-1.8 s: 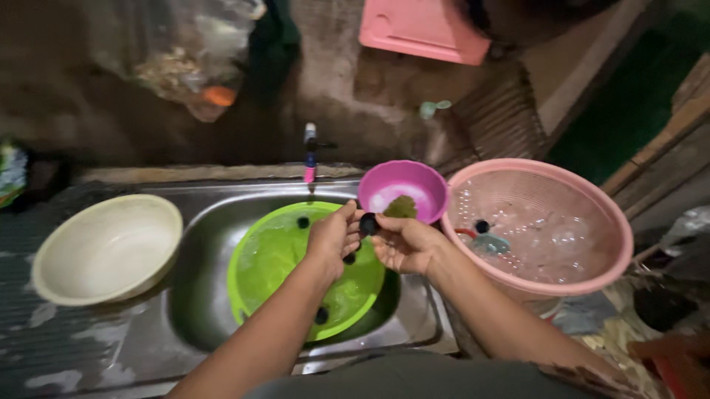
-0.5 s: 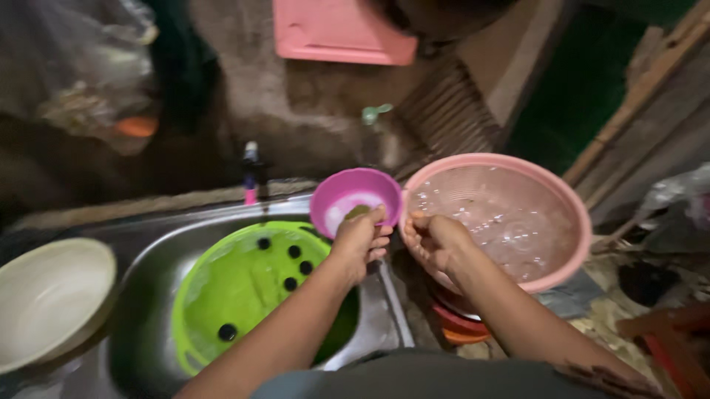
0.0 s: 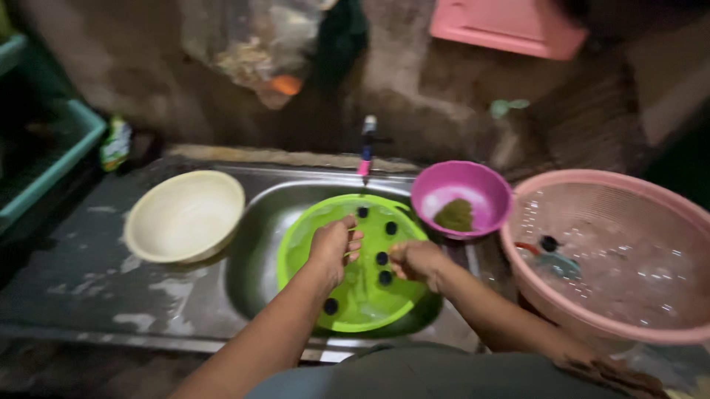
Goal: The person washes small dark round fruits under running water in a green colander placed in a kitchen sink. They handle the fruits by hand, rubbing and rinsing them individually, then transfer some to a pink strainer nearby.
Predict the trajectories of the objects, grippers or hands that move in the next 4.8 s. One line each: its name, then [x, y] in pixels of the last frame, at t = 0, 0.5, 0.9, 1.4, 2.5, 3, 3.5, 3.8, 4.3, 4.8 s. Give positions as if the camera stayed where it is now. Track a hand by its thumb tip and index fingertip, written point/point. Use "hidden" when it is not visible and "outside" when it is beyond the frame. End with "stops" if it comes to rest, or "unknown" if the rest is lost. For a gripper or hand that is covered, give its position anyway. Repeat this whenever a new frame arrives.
small round black cap: hidden hidden hidden hidden [318, 233] [302, 234] [303, 229] [297, 233] [301, 233] [298, 227]
left hand: [352, 218]/[358, 224] [293, 221]/[299, 229] [294, 230]/[300, 234] [288, 234]/[293, 237] [316, 230]/[324, 230] [297, 225]/[305, 228] [302, 215]/[308, 228] [296, 224]/[304, 227] [298, 232]/[299, 220] [296, 223]/[300, 220]
right hand: [394, 253]/[391, 258] [369, 301]/[377, 290] [352, 322]/[351, 316] [344, 312]/[348, 314] [327, 239]/[333, 236] [333, 234]/[320, 238] [386, 283]/[385, 294] [319, 214]/[305, 218] [376, 280]/[368, 283] [347, 248]/[339, 252]

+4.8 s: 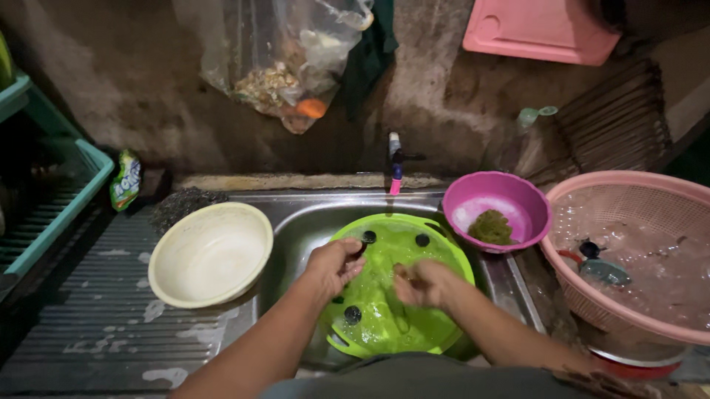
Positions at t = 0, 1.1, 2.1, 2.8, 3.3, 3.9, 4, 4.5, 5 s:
small round black cap: [357, 249] [361, 255] [361, 260] [377, 243] [360, 249] [355, 258] [358, 249] [361, 236] [359, 240]
left hand: [356, 246]/[357, 242] [356, 247]/[362, 253] [355, 250]/[364, 257] [371, 233]/[375, 243] [353, 243]/[358, 245] [353, 249]/[361, 241] [349, 245]/[356, 241] [351, 234]/[359, 226] [352, 235]/[359, 229]
right hand: [406, 266]/[397, 271] [420, 288]/[406, 289] [373, 249]/[372, 254] [378, 247]/[386, 241] [392, 252]/[386, 257] [366, 247]/[358, 251] [374, 245]/[361, 240] [382, 247]/[361, 236] [378, 251]/[350, 238]

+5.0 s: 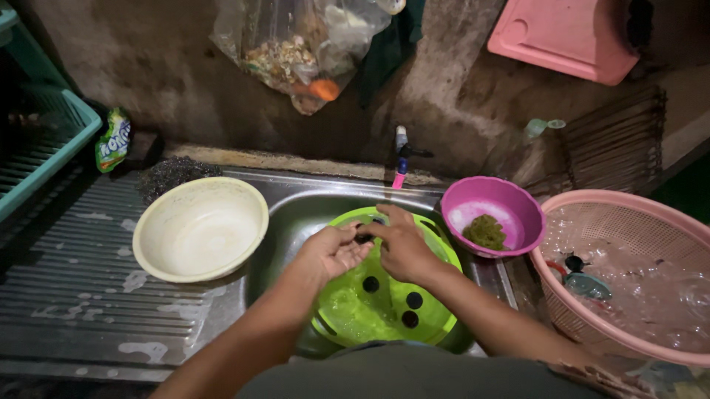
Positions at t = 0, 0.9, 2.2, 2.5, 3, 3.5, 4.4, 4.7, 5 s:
right hand: [384, 247]/[358, 230] [401, 250]/[370, 238] [398, 252]/[372, 228] [398, 245]/[373, 230] [397, 250]/[369, 235] [411, 305]/[404, 315] [399, 236]/[373, 220] [399, 237]/[371, 223] [399, 243]/[368, 226]

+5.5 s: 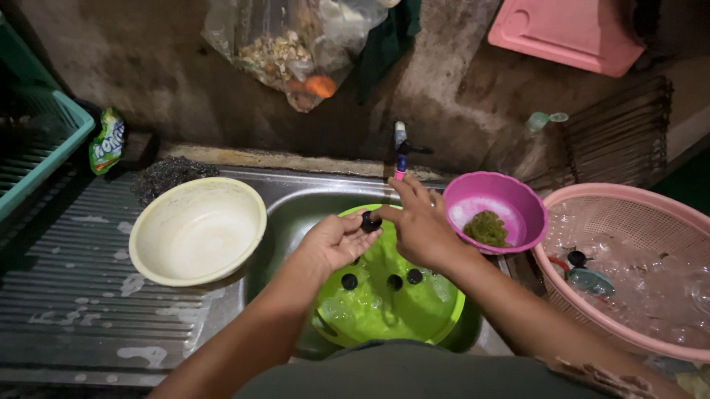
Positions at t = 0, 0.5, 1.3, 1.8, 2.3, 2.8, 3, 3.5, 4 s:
small round black cap: [371, 221] [382, 221] [387, 217] [383, 221] [366, 223] [355, 238] [366, 228] [365, 216] [357, 217]
left hand: [359, 216]/[367, 211] [369, 220]/[376, 224] [375, 217]/[384, 220] [367, 222]/[377, 224] [357, 220]/[364, 216] [350, 229]/[357, 228] [356, 220]/[365, 223] [355, 204]/[364, 210] [351, 207]/[362, 213]
right hand: [402, 234]/[376, 219] [384, 207]/[380, 213] [386, 203]/[383, 214] [385, 209]/[384, 215] [404, 263]/[404, 274] [383, 241]/[369, 248] [381, 218]/[370, 214] [389, 228]/[365, 209] [385, 235]/[361, 215]

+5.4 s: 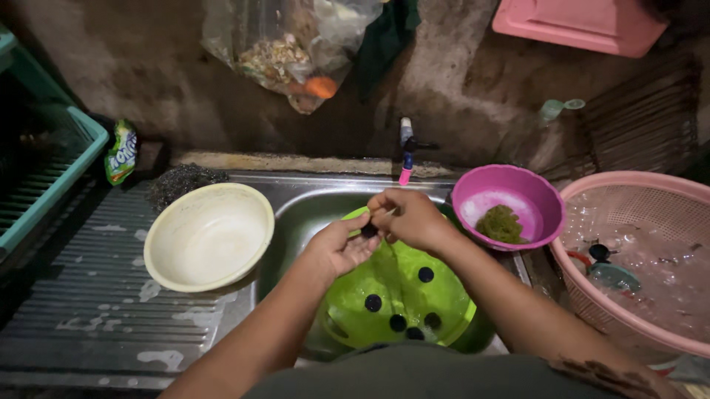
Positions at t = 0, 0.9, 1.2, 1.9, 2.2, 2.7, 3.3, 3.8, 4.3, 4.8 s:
small round black cap: [369, 228] [386, 207] [418, 206] [601, 222] [645, 250] [597, 246] stops
small round black cap: hidden hidden hidden hidden hidden hidden [426, 290] [410, 263] [400, 225] [387, 219]
left hand: [364, 217]/[369, 220] [352, 193]/[376, 203] [401, 182]/[451, 201] [639, 196]/[675, 224] [636, 195]/[663, 218] [567, 191]/[589, 207] [394, 213]/[413, 220] [368, 231]/[377, 238] [395, 221]/[394, 215] [378, 214]/[384, 208]
right hand: [377, 222]/[375, 213] [393, 208]/[389, 204] [444, 208]/[431, 203] outside/[693, 227] outside [681, 220]/[671, 217] [434, 301]/[423, 280] [410, 257]/[407, 258] [410, 220]/[412, 215] [380, 239]/[381, 219]

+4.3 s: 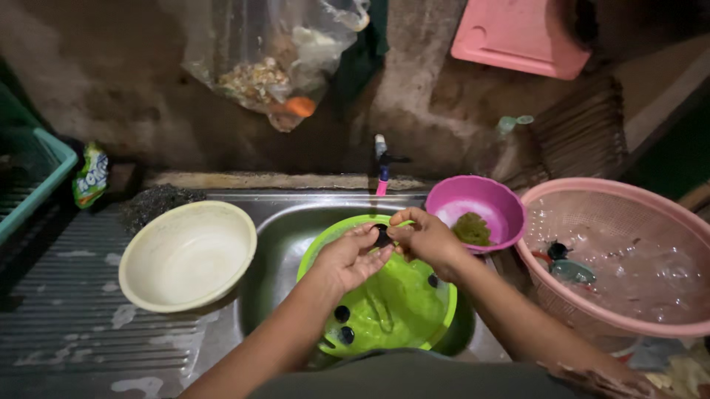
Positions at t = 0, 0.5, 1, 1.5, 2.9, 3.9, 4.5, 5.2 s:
small round black cap: [380, 235] [368, 231] [347, 247] [374, 227] [369, 218] [363, 216] stops
left hand: [375, 232]/[374, 227] [359, 227]/[363, 221] [345, 241]/[348, 243] [351, 231]/[361, 230] [354, 209]/[364, 200] stops
right hand: [390, 230]/[391, 225] [364, 249]/[364, 230] [412, 317]/[413, 308] [373, 239]/[383, 218] [362, 250]/[367, 214] [365, 255]/[366, 220] stops

